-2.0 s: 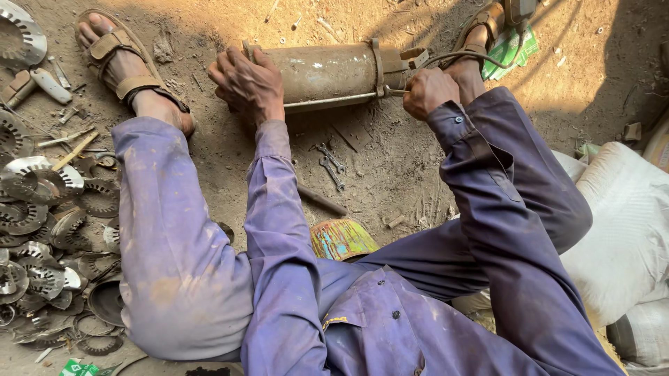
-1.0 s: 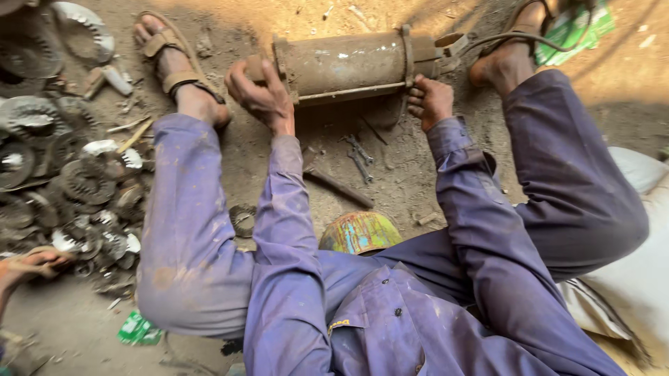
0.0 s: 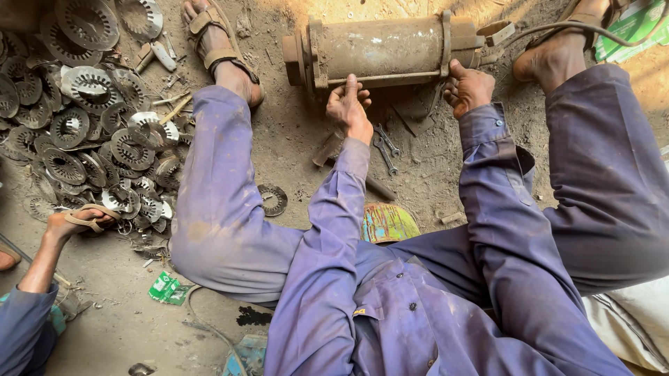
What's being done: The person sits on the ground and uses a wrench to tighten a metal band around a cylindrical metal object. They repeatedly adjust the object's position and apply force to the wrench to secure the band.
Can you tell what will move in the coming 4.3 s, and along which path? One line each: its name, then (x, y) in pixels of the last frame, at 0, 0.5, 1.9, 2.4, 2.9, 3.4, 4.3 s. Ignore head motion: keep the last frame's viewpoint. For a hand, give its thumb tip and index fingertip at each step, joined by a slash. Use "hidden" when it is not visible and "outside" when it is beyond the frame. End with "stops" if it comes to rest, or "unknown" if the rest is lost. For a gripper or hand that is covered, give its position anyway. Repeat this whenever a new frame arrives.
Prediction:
short steel open-end wrench: (387, 139) (387, 139) (412, 139) (480, 79) (467, 69) (453, 93) (432, 127)
left hand: (351, 70)/(350, 79) (351, 71)/(353, 81) (397, 142)/(399, 143) (352, 24)/(343, 19) (325, 38)/(306, 27) stops
right hand: (451, 58)/(452, 67) (451, 59)/(454, 65) (406, 136)/(412, 128) (484, 72)/(481, 69) (481, 54)/(477, 54) (472, 60)/(473, 68) (441, 116)/(444, 116)

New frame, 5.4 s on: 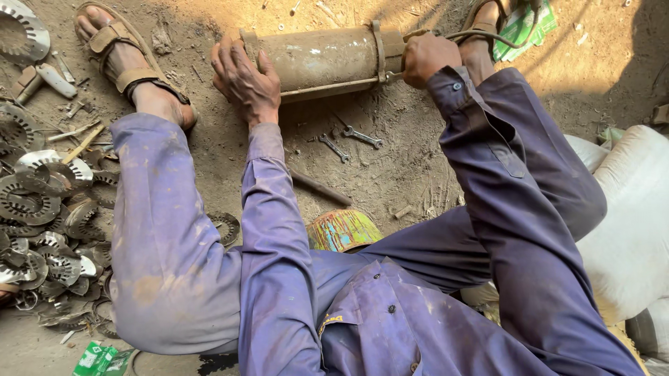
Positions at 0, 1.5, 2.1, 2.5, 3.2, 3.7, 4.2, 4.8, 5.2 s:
long steel wrench: (408, 72) hidden (386, 104) (407, 97) (404, 72) (386, 104) (403, 108) (404, 71) (402, 78)
right hand: (415, 63)/(418, 69) (401, 54)/(407, 68) (389, 101)/(381, 118) (408, 95)/(408, 100) (413, 53)/(421, 58) (389, 115)/(391, 123) (406, 114)/(406, 117) (416, 62)/(422, 65) (408, 72)/(419, 78)

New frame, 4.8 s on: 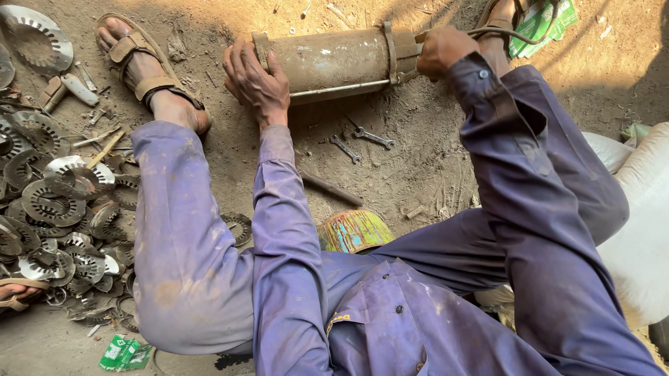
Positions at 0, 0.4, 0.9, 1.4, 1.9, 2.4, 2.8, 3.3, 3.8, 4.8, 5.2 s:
long steel wrench: (416, 72) (416, 77) (416, 82) (416, 87) (427, 80) (417, 74) (411, 96) (400, 100) (428, 83) (420, 66) (405, 99)
left hand: (269, 48)/(250, 42) (269, 51)/(250, 43) (275, 34)/(253, 17) (274, 29)/(248, 17) (272, 46)/(257, 39) (273, 48)/(254, 42) (274, 47)/(255, 41) (274, 44)/(254, 36) (270, 38)/(254, 34) (270, 41)/(254, 37) (267, 41)/(255, 40)
right hand: (428, 61)/(434, 64) (419, 72)/(431, 77) (392, 102)/(393, 102) (407, 96)/(404, 97) (434, 80)/(439, 80) (426, 56)/(435, 62) (420, 101)/(422, 107) (396, 114)/(398, 111) (433, 89)/(430, 87) (423, 52)/(428, 61) (408, 112)/(410, 118)

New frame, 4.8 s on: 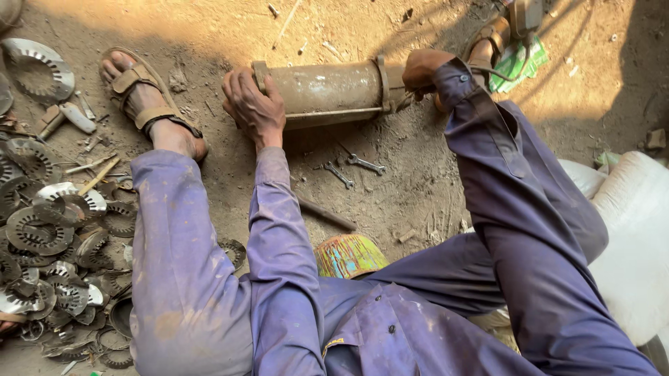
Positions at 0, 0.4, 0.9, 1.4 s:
long steel wrench: (408, 98) (394, 128) (394, 127) (421, 116)
left hand: (266, 75)/(251, 71) (263, 75)/(251, 73) (240, 88)/(225, 84) (249, 86)/(221, 85)
right hand: (410, 86)/(415, 94) (398, 140)/(399, 145) (391, 144)/(385, 149) (426, 122)/(425, 121)

